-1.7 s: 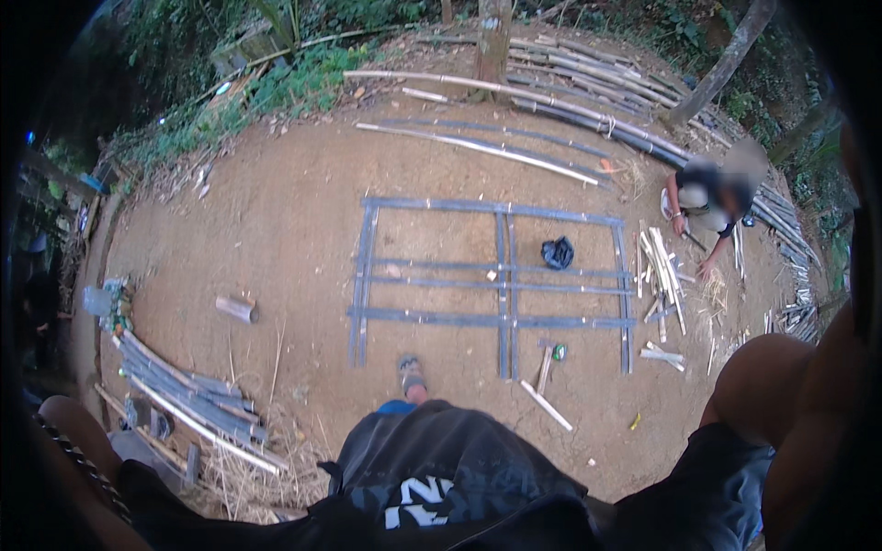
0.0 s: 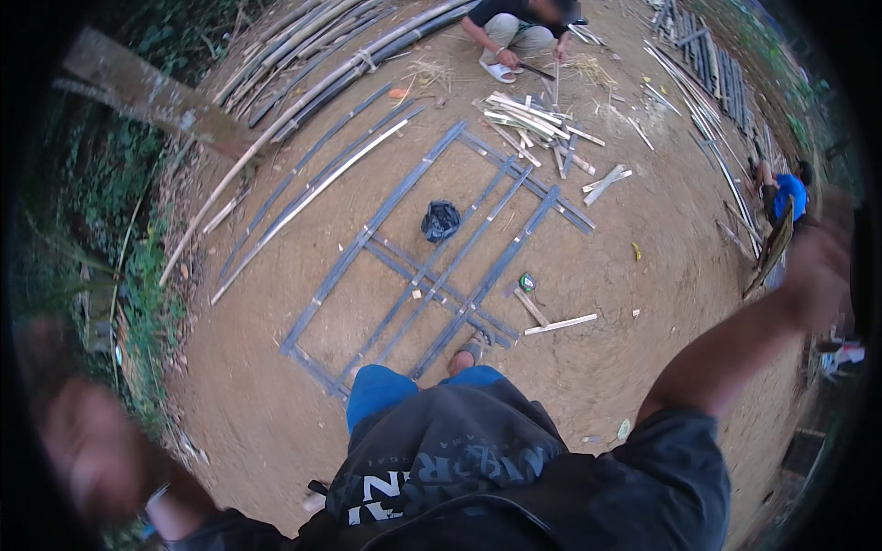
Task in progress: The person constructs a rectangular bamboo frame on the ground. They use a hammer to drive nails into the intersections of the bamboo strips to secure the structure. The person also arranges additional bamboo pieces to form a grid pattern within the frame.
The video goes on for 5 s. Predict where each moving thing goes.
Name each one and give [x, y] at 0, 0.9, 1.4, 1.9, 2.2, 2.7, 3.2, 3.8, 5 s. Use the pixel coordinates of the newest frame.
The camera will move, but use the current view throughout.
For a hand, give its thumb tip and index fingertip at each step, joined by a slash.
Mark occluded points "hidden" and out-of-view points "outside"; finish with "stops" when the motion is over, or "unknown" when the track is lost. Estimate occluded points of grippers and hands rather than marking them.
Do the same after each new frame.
black plastic bag: [440, 222] [440, 222] [440, 222] [440, 222] [440, 222] [440, 222] [436, 217] [474, 206] [508, 220]
left hand: [123, 395]/[76, 337] [228, 210]/[227, 205] [272, 233]/[284, 225] [335, 78]/[339, 77] [299, 140]/[313, 137] [294, 146]/[308, 145] [303, 137]/[314, 137] [311, 138]/[321, 139] [338, 171]/[339, 169]

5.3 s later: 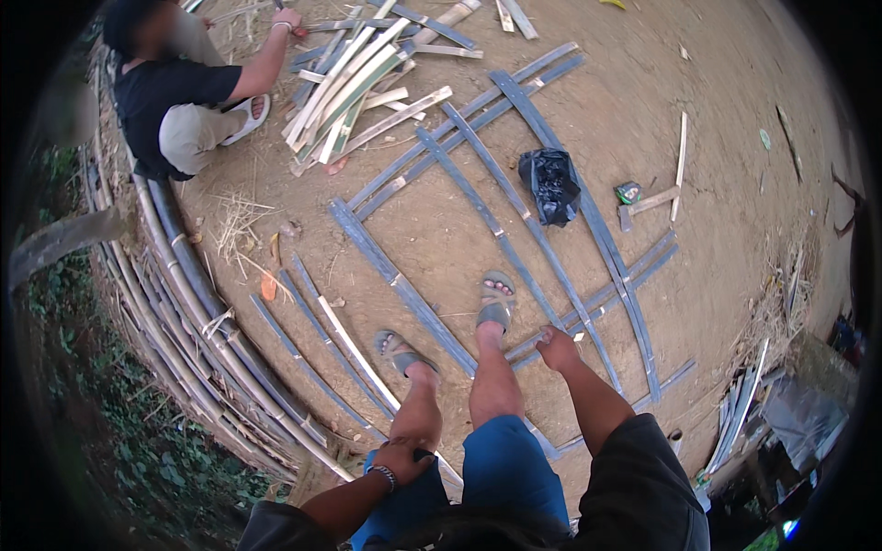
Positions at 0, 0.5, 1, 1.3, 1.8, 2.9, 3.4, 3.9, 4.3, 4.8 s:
right hand: [537, 343]/[543, 328] [545, 342]/[552, 327] [517, 389]/[525, 371] [495, 420]/[504, 392] stops

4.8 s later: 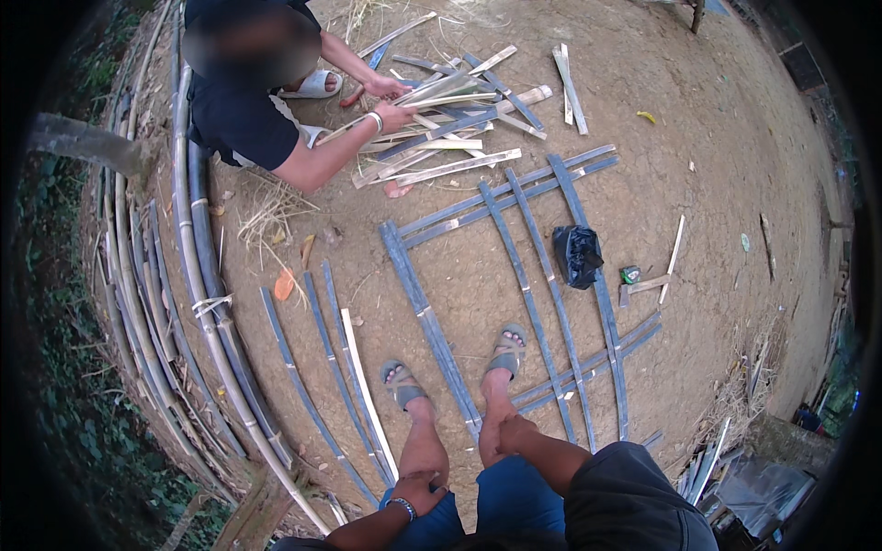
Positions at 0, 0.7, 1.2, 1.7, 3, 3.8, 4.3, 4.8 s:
short dark bamboo slat: hidden hidden hidden [458, 236] [449, 236] [420, 259] [429, 260] [439, 273]
left hand: [446, 488]/[434, 474] [447, 489]/[434, 474] [445, 487]/[434, 474] [445, 487]/[433, 474] [387, 264]/[373, 262] [368, 288]/[366, 284] [381, 293]/[380, 292] [400, 295]/[400, 293]
right hand: [496, 451]/[505, 429] [495, 455]/[506, 430] [496, 455]/[506, 430] [496, 453]/[506, 427] [504, 268]/[509, 256] [506, 243]/[513, 214] [503, 244]/[509, 215] [475, 260]/[469, 244]

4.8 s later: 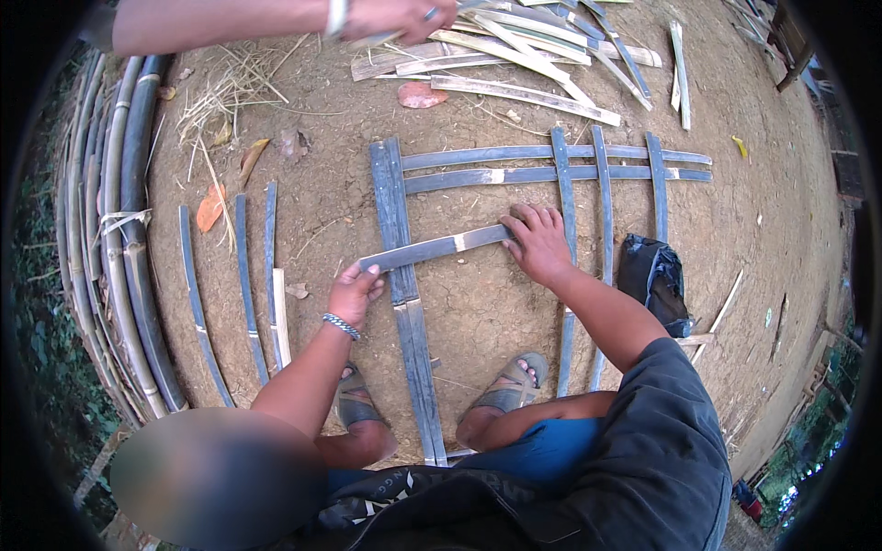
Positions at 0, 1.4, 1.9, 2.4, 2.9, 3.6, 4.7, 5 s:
short dark bamboo slat: [444, 245] [500, 223] [462, 213] [468, 213] [475, 211] [471, 207] [459, 225] [459, 225]
short blue-gray bamboo slat: hidden hidden [428, 110] [428, 110] [428, 110] [428, 110] [406, 171] [437, 268]
left hand: [375, 265]/[377, 261] [410, 282]/[407, 273] [409, 280]/[407, 271] [405, 276]/[397, 272] [381, 228]/[346, 223] [381, 228]/[345, 218] [393, 258]/[379, 240] [438, 266]/[443, 259]
right hand: [507, 243]/[506, 215] [544, 227]/[527, 208] [503, 213]/[486, 199] [490, 219]/[485, 195] [555, 203]/[564, 200] [553, 201]/[561, 198] [483, 230]/[487, 210] [447, 324]/[453, 305]

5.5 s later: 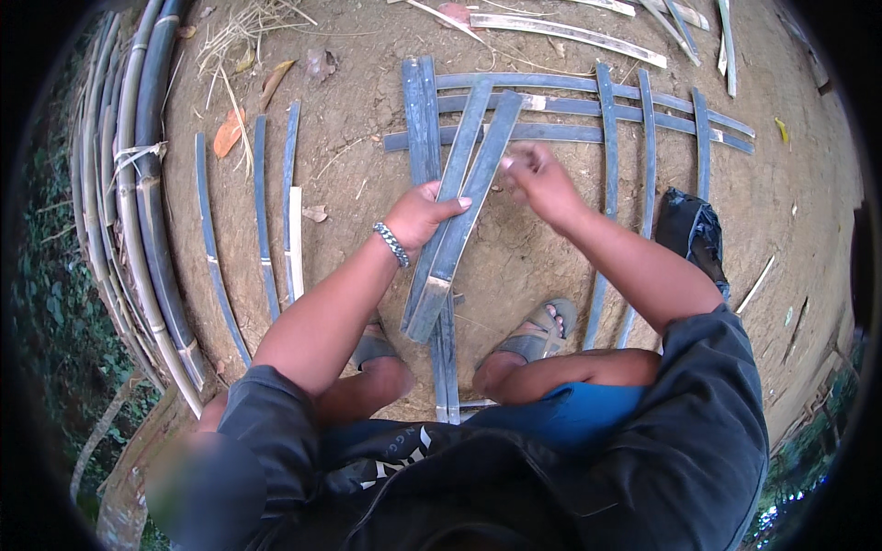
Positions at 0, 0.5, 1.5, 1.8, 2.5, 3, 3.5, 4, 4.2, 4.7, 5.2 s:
short blue-gray bamboo slat: [466, 214] [474, 214] [510, 202] [575, 198] [496, 176] [496, 177] [495, 166] [500, 165] stops
short narrow blue-gray bamboo slat: [451, 186] [460, 189] [359, 218] [398, 222] [391, 210] [390, 214] [392, 216] [369, 188] [373, 183] [370, 182] [374, 155]
left hand: [469, 203]/[470, 197] [472, 215]/[472, 212] [378, 207]/[375, 207] [417, 213]/[412, 213] [418, 214]/[410, 211] [417, 216]/[409, 213] [416, 216]/[410, 214] [391, 185]/[385, 185] [397, 179]/[386, 178] [391, 175]/[383, 177] [395, 150]/[392, 155]
right hand: [501, 168]/[507, 159] [524, 197]/[535, 163] [561, 218]/[549, 191] [619, 221]/[613, 195] [526, 189]/[517, 167] [540, 185]/[528, 169] [560, 174]/[541, 156] [598, 169]/[621, 151] [596, 174]/[607, 165] [596, 167]/[605, 159] [598, 140]/[604, 129]

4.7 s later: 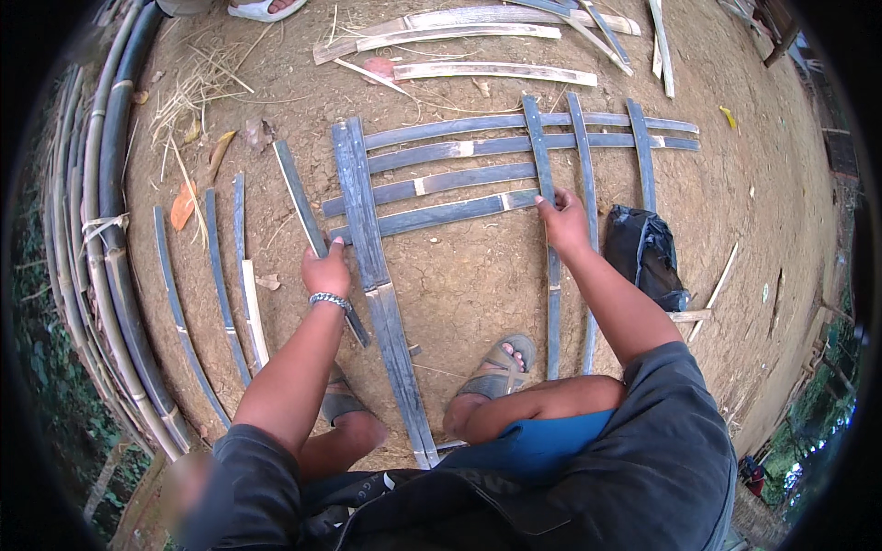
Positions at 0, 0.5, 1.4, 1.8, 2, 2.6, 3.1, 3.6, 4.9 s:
short narrow blue-gray bamboo slat: [318, 245] [319, 219] [320, 243] [321, 242] [321, 241] [321, 220] [317, 225] [324, 243] [450, 303]
left hand: [337, 237]/[331, 238] [338, 212]/[336, 217] [343, 235]/[337, 236] [341, 235]/[335, 235] [341, 235]/[336, 238] [339, 216]/[337, 221] [336, 220]/[334, 227] [343, 240]/[337, 242] [437, 293]/[450, 291]
right hand: [537, 200]/[546, 190] [535, 173]/[541, 160] [542, 193]/[544, 194] [542, 199]/[542, 194] [542, 201]/[545, 192] [537, 174]/[542, 167] [539, 178]/[543, 173] [540, 196]/[548, 187] [497, 285]/[471, 271]

